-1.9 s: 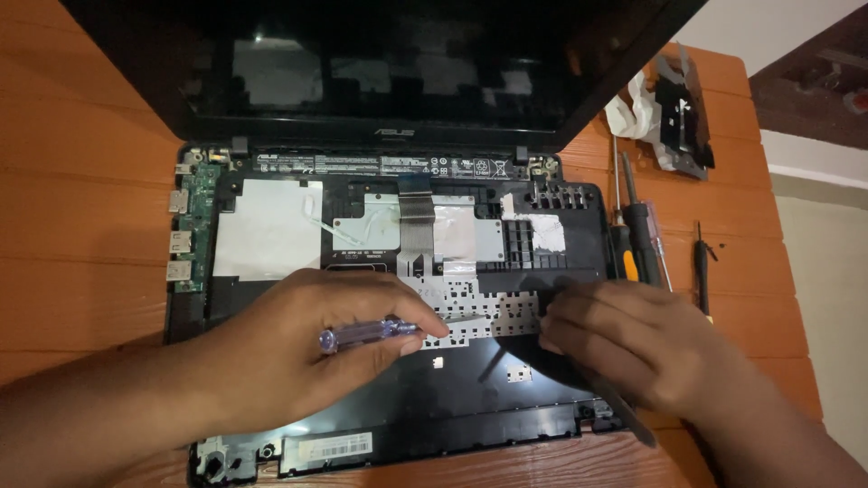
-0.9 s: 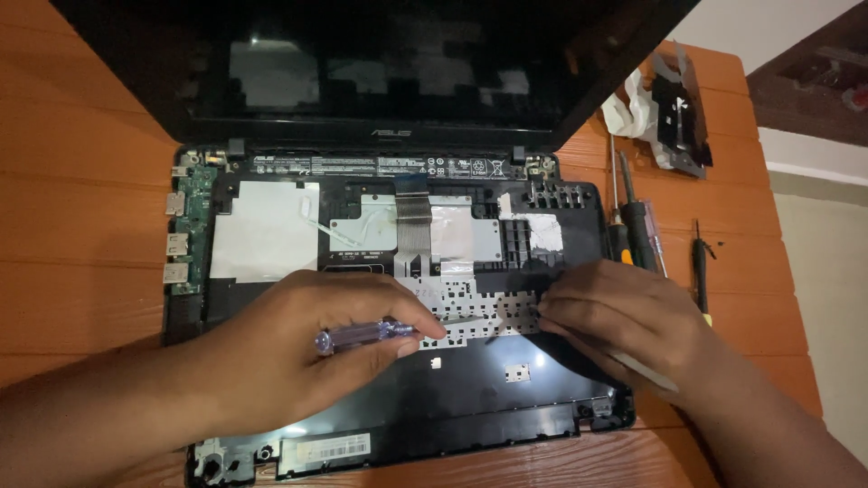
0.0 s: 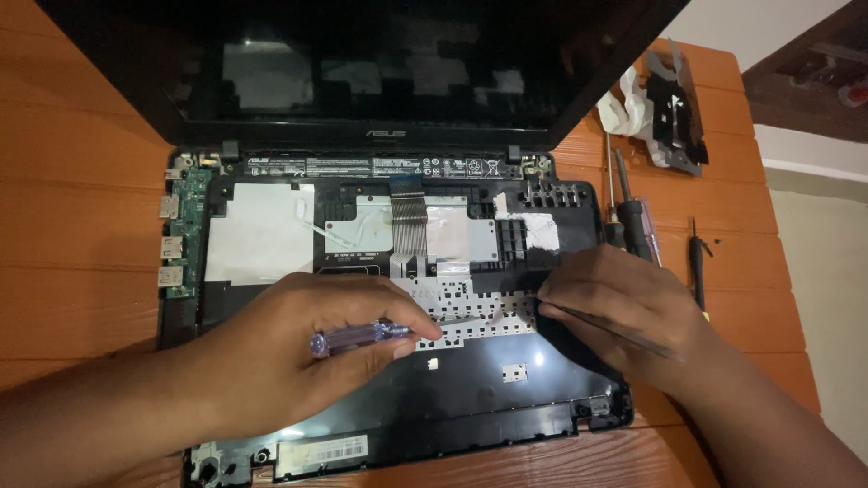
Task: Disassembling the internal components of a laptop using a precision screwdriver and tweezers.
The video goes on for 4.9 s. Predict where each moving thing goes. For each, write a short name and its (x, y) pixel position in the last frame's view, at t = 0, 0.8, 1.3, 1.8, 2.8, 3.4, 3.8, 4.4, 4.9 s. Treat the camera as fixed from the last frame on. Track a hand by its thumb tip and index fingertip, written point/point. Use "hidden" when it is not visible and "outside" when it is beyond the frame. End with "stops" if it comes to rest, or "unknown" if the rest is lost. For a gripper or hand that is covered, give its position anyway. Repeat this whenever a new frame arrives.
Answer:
long metal tweezers: (605, 325) (600, 328) (602, 332) (618, 346) (604, 342) (607, 346) (603, 353) (596, 354) (591, 361)
right hand: (544, 314)/(542, 301) (540, 309)/(544, 297) (537, 309)/(547, 294) (533, 336)/(544, 323) (537, 335)/(544, 328) (533, 342)/(535, 325) (526, 343)/(533, 327) (522, 340)/(524, 324) (515, 343)/(518, 330)

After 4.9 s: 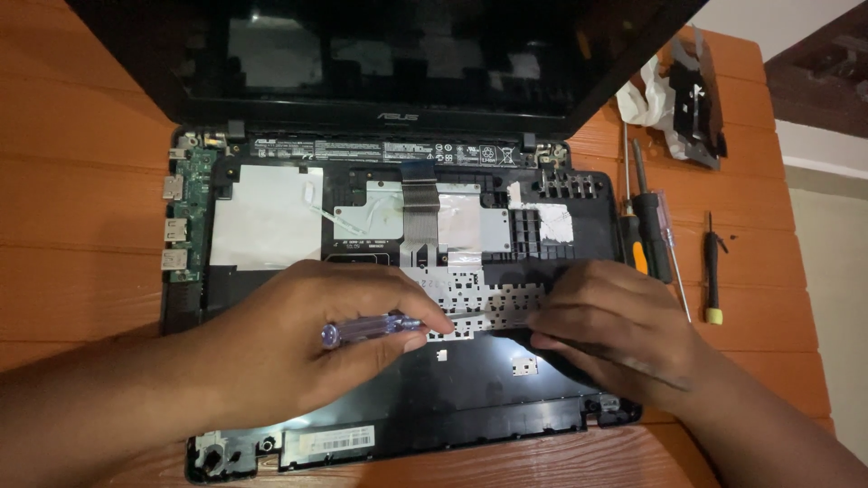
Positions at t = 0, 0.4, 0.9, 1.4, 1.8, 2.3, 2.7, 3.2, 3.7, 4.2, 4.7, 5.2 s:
clear purple-handled screwdriver: (395, 323) (396, 322) (394, 322) (395, 324) (391, 323) (381, 316) (346, 305) (355, 320) (354, 320) (352, 320) (354, 321) (345, 315)
long metal tweezers: (608, 358) (602, 361) (593, 364) (590, 364) (597, 354) (572, 279) (557, 300) (543, 323) (532, 368) (522, 384) (555, 333) (554, 351)
left hand: (416, 338)/(450, 333) (416, 338)/(450, 333) (416, 342)/(449, 334) (415, 346)/(447, 338) (412, 338)/(439, 342) (402, 331)/(424, 335) (372, 324)/(380, 337) (377, 338)/(388, 349) (377, 338)/(383, 348) (377, 338)/(389, 349) (377, 339)/(392, 348) (374, 331)/(383, 344)
right hand: (527, 338)/(532, 325) (516, 337)/(523, 327) (509, 342)/(511, 322) (507, 344)/(508, 324) (512, 344)/(514, 320) (512, 311)/(496, 311) (493, 326)/(499, 332) (481, 344)/(468, 315) (455, 368)/(452, 338) (463, 366)/(462, 357) (483, 343)/(481, 339) (485, 350)/(474, 340)

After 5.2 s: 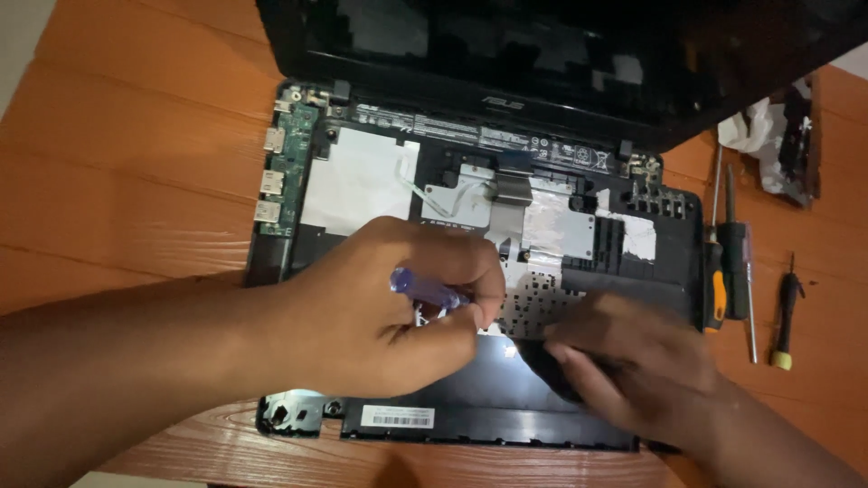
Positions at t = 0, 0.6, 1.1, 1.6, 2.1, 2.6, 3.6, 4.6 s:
clear purple-handled screwdriver: (445, 296) (435, 301) (432, 300) (420, 289) (414, 286) (411, 288) (440, 295) (446, 315)
long metal tweezers: (637, 366) (659, 346) (660, 346) (661, 346) (661, 347) (622, 350) stops
left hand: (472, 317)/(483, 332) (461, 320)/(461, 335) (455, 318)/(456, 333) (440, 311)/(440, 326) (429, 311)/(422, 325) (432, 307)/(431, 324) (464, 307)/(473, 318) (473, 316)/(489, 318)
right hand: (560, 352)/(549, 340) (568, 348)/(571, 331) (571, 350)/(570, 330) (571, 348)/(567, 330) (573, 348)/(564, 327) (545, 347)/(550, 312) (540, 342)/(553, 317) (546, 339)/(550, 315)

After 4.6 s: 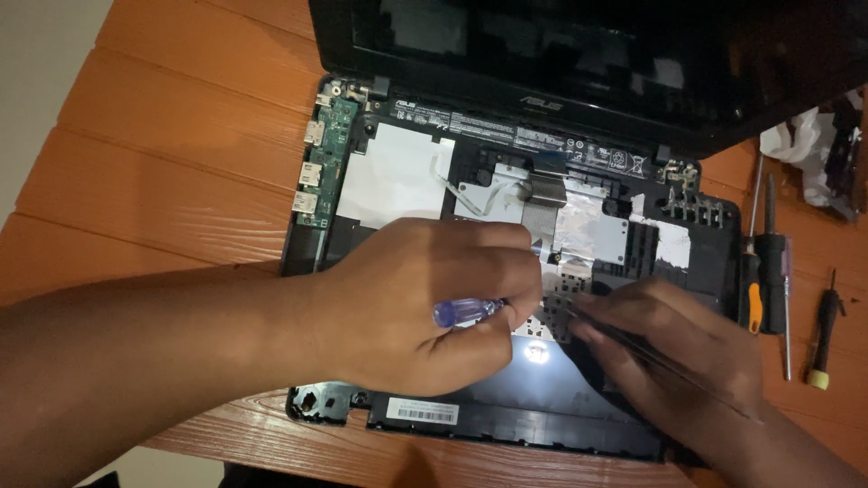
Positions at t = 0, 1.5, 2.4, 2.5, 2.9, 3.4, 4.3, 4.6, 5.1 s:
clear purple-handled screwdriver: (483, 308) (466, 324) (463, 324) (464, 324) (464, 324) (473, 342) (479, 340) (473, 330) (466, 303)
long metal tweezers: (658, 361) (664, 365) (668, 362) (679, 359) (694, 354) (679, 361) (709, 342) stops
left hand: (510, 310)/(527, 313) (483, 340)/(487, 341) (482, 339)/(488, 335) (481, 341)/(482, 335) (482, 342)/(485, 334) (494, 350)/(495, 351) (497, 348)/(494, 347) (496, 340)/(507, 336) (497, 311)/(490, 325)
right hand: (577, 339)/(581, 315) (578, 330)/(577, 314) (578, 329)/(582, 317) (582, 332)/(591, 321) (596, 321)/(596, 321) (589, 325)/(589, 323) (610, 312)/(605, 315) stops

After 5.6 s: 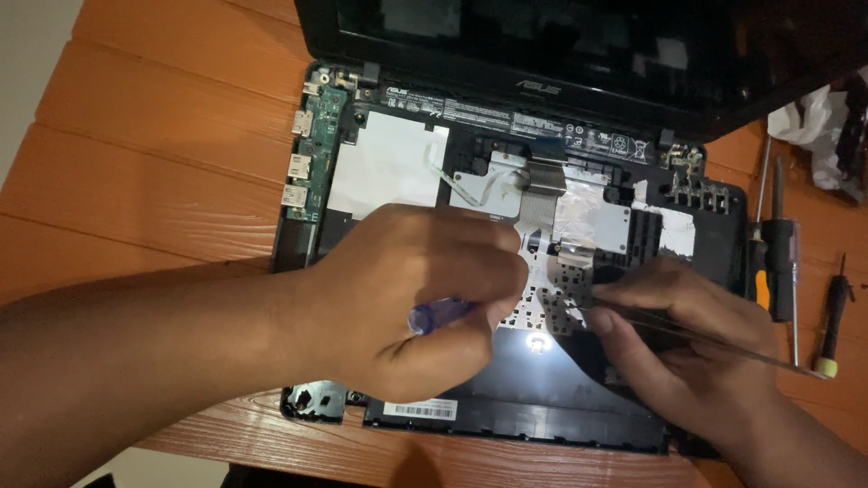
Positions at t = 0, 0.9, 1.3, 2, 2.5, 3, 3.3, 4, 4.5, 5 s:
clear purple-handled screwdriver: (458, 308) (466, 335) stops
long metal tweezers: (700, 338) (646, 365) (623, 377) (616, 382) (615, 384) (616, 381) (630, 376) (644, 387) (645, 386) (658, 385)
left hand: (492, 313)/(484, 333) (493, 341)/(495, 345) (489, 337)/(494, 342) (491, 341)/(490, 341) (490, 336)/(495, 341) (491, 340)/(493, 341) (487, 337)/(500, 339) (490, 339)/(494, 341) (493, 337)/(501, 337) (498, 335)/(500, 333)
right hand: (598, 314)/(602, 302) (560, 345)/(577, 301) (550, 338)/(571, 304) (559, 333)/(561, 321) (561, 330)/(565, 321) (552, 329)/(567, 324) (566, 338)/(584, 325) (568, 335)/(584, 331) (568, 337)/(582, 335) (584, 330)/(595, 343)

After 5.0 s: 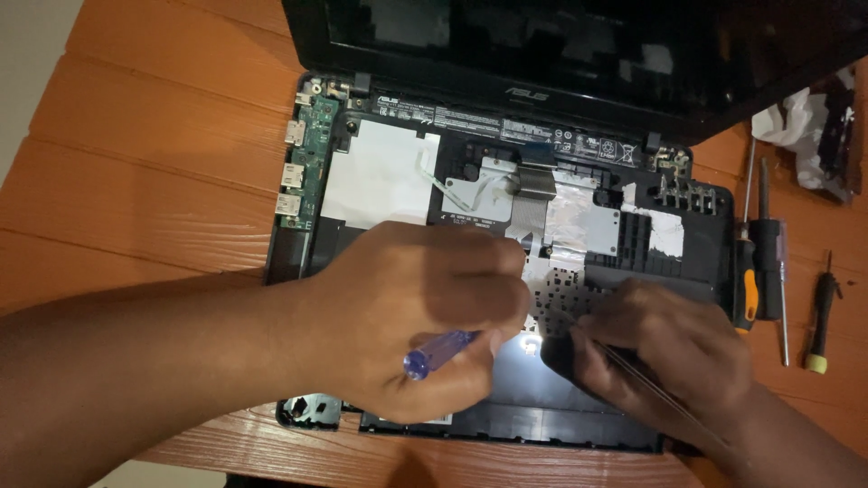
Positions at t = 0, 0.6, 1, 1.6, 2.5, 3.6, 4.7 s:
long metal tweezers: (648, 386) (651, 374) (675, 372) (645, 368) (651, 375) (652, 371) (703, 344)
right hand: (576, 333)/(587, 346) (576, 338)/(586, 331) (579, 333)/(596, 324) (550, 339)/(576, 310) (565, 332)/(581, 330) (570, 332)/(582, 331) (606, 320)/(610, 326)

